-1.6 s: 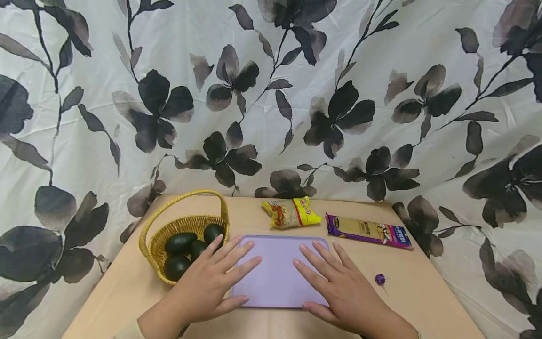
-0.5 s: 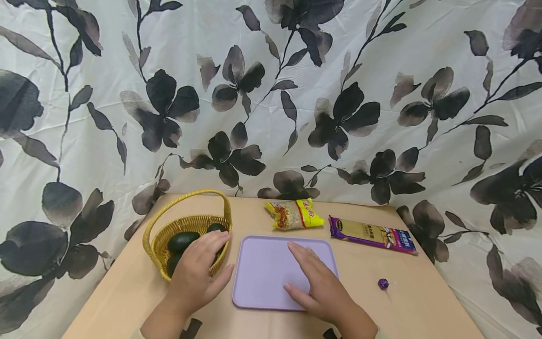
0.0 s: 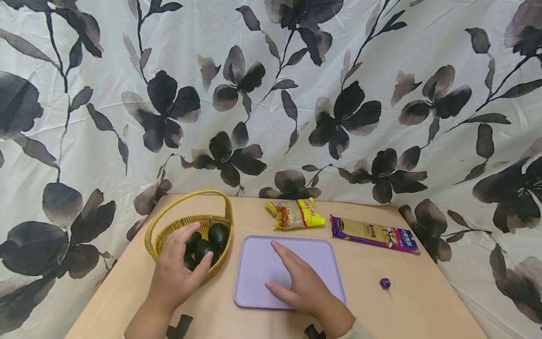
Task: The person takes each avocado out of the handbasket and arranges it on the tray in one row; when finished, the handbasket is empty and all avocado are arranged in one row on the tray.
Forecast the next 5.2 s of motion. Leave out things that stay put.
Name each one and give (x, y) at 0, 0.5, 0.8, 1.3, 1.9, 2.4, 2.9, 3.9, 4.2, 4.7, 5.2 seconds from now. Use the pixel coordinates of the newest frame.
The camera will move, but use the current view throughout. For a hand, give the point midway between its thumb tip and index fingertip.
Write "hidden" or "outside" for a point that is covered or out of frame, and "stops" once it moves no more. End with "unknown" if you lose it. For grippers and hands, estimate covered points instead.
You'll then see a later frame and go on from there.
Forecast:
dark green avocado: (206, 252) (206, 252) (206, 252) (206, 252) (206, 252) (200, 251) (198, 253) (199, 249) (201, 247) (207, 243) (222, 243)
left hand: (200, 242) (169, 235) (156, 234) (150, 235) (148, 244) (149, 249) stops
right hand: (267, 265) (248, 263) (237, 259) (219, 249) (197, 251) (194, 256) (196, 265) (193, 254) (193, 252) (200, 246) (214, 246)

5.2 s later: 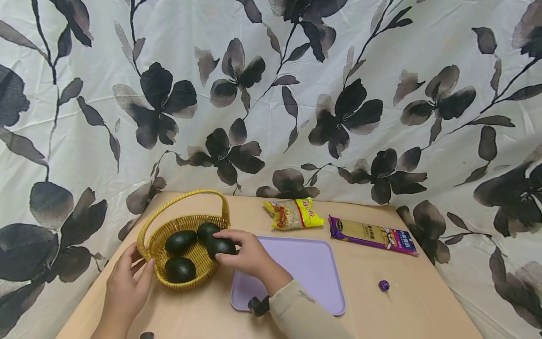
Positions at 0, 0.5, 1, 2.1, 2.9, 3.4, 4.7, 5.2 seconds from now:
dark green avocado: (220, 248) (237, 251) (246, 261) stops
right hand: (211, 249) (229, 254) (238, 263) (239, 267) (229, 256) (213, 252) (177, 258) (171, 265)

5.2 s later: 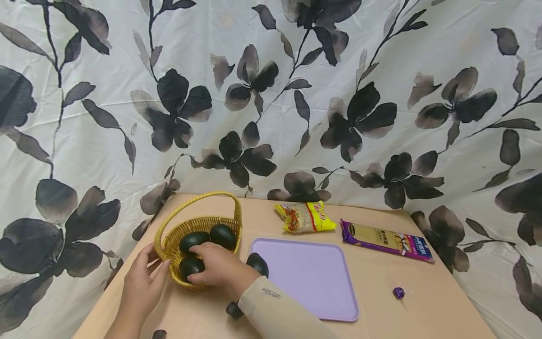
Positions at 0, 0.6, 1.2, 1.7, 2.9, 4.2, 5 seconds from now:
dark green avocado: (191, 268) (189, 267) (188, 267) (189, 263) (203, 251) (235, 246) (257, 249)
right hand: (184, 265) (183, 268) (185, 271) (184, 264) (196, 253) (228, 247) (251, 249)

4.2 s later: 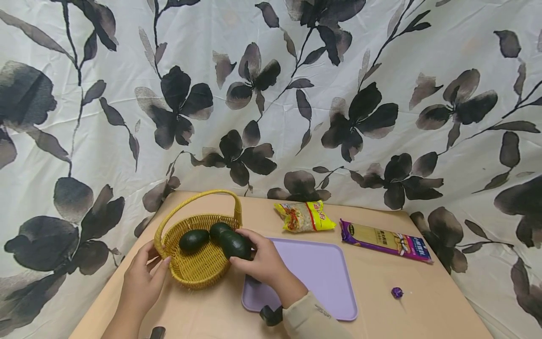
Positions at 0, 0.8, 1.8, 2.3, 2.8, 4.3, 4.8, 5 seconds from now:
dark green avocado: (236, 246) (259, 249) (278, 257) (276, 264) (276, 263) (270, 256) stops
right hand: (229, 246) (252, 248) (272, 258) (271, 266) (274, 266) (263, 247) (252, 241) (246, 240)

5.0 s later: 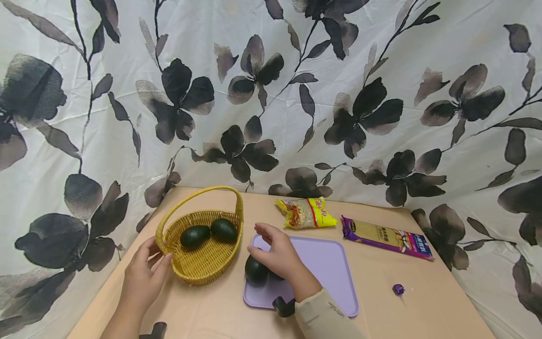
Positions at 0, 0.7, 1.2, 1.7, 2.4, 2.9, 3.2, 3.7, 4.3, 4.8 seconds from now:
dark green avocado: (224, 231) (224, 231) (222, 228) (218, 228) (212, 234) (211, 234) (213, 231) (217, 223) (234, 221) (257, 225)
right hand: (249, 237) (227, 234) (216, 227) (212, 226) (208, 234) (207, 235) (206, 231) (209, 224) (224, 220) (250, 225)

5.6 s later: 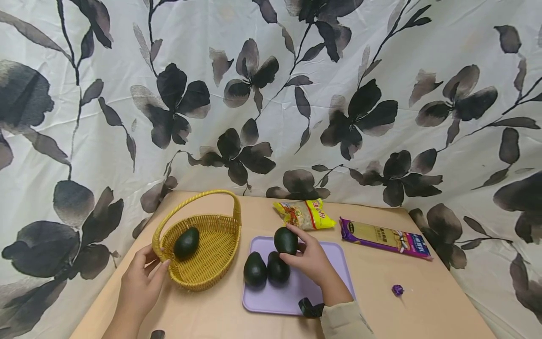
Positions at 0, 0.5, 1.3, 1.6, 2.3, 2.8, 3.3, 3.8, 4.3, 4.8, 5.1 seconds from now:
dark green avocado: (285, 242) (297, 252) (299, 265) stops
right hand: (281, 240) (291, 250) (294, 266) (295, 267) (298, 267) (301, 259) (295, 250) (281, 246) (264, 240) (248, 238) (239, 239)

